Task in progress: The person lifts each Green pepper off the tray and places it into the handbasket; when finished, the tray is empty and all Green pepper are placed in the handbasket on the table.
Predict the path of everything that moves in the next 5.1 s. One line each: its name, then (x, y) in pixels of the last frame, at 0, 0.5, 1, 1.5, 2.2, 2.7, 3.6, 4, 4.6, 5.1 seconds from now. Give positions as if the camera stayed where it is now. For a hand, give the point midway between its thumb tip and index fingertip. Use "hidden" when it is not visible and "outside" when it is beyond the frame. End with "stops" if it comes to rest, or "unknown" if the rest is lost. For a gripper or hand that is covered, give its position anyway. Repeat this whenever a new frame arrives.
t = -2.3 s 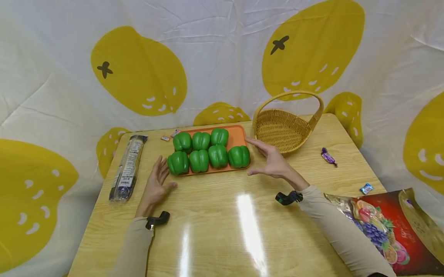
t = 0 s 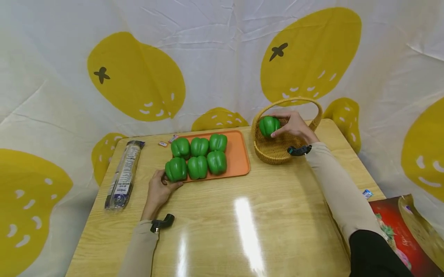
green bell pepper: (216, 162) (216, 162) (216, 162) (216, 162) (252, 139) (287, 128) (285, 133) stops
right hand: (271, 125) (268, 126) (241, 156) (217, 164) (258, 140) (291, 128) (288, 133) (247, 145) (199, 166) (202, 166)

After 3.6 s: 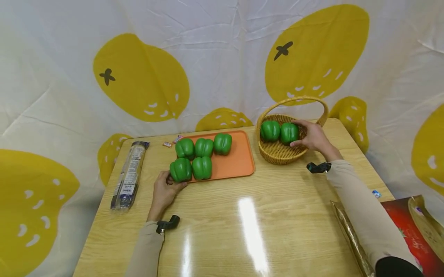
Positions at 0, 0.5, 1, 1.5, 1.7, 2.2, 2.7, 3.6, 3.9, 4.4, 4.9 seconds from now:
green bell pepper: (202, 168) (202, 168) (202, 167) (207, 166) (218, 155) (271, 131) (281, 137) (274, 146) stops
right hand: (292, 133) (251, 145) (203, 166) (206, 166) (219, 155) (276, 132) (283, 137) (273, 144) (270, 139) (187, 169) (177, 170)

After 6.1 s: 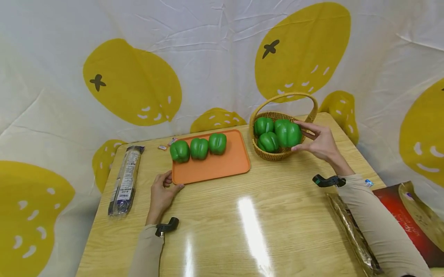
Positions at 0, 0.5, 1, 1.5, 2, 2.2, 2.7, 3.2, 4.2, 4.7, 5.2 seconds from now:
green bell pepper: (217, 143) (217, 143) (217, 143) (217, 143) (217, 143) (217, 142) (226, 143) (278, 125) (268, 122) (269, 122) (277, 121)
right hand: (295, 136) (295, 136) (293, 137) (278, 131) (216, 142) (216, 143) (227, 143) (282, 126) (271, 121) (270, 119) (264, 131)

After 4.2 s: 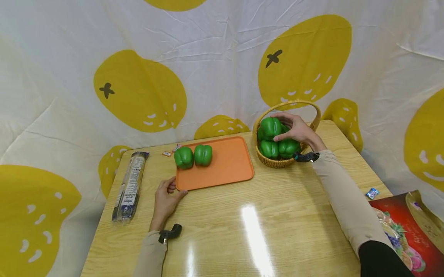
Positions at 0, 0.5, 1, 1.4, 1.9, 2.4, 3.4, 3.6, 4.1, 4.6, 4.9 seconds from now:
green bell pepper: (203, 155) (203, 155) (203, 155) (203, 155) (203, 154) (206, 153) (303, 129) stops
right hand: (274, 127) (273, 126) (267, 137) (206, 156) (199, 155) (204, 154) (307, 130) stops

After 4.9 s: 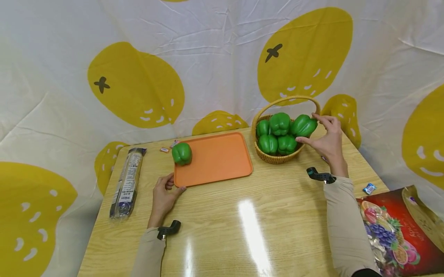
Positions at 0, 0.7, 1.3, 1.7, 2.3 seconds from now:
green bell pepper: (182, 154) (182, 154) (184, 156) (223, 145) (277, 130)
right hand: (306, 126) (189, 149) (180, 157) (226, 146) (282, 132)

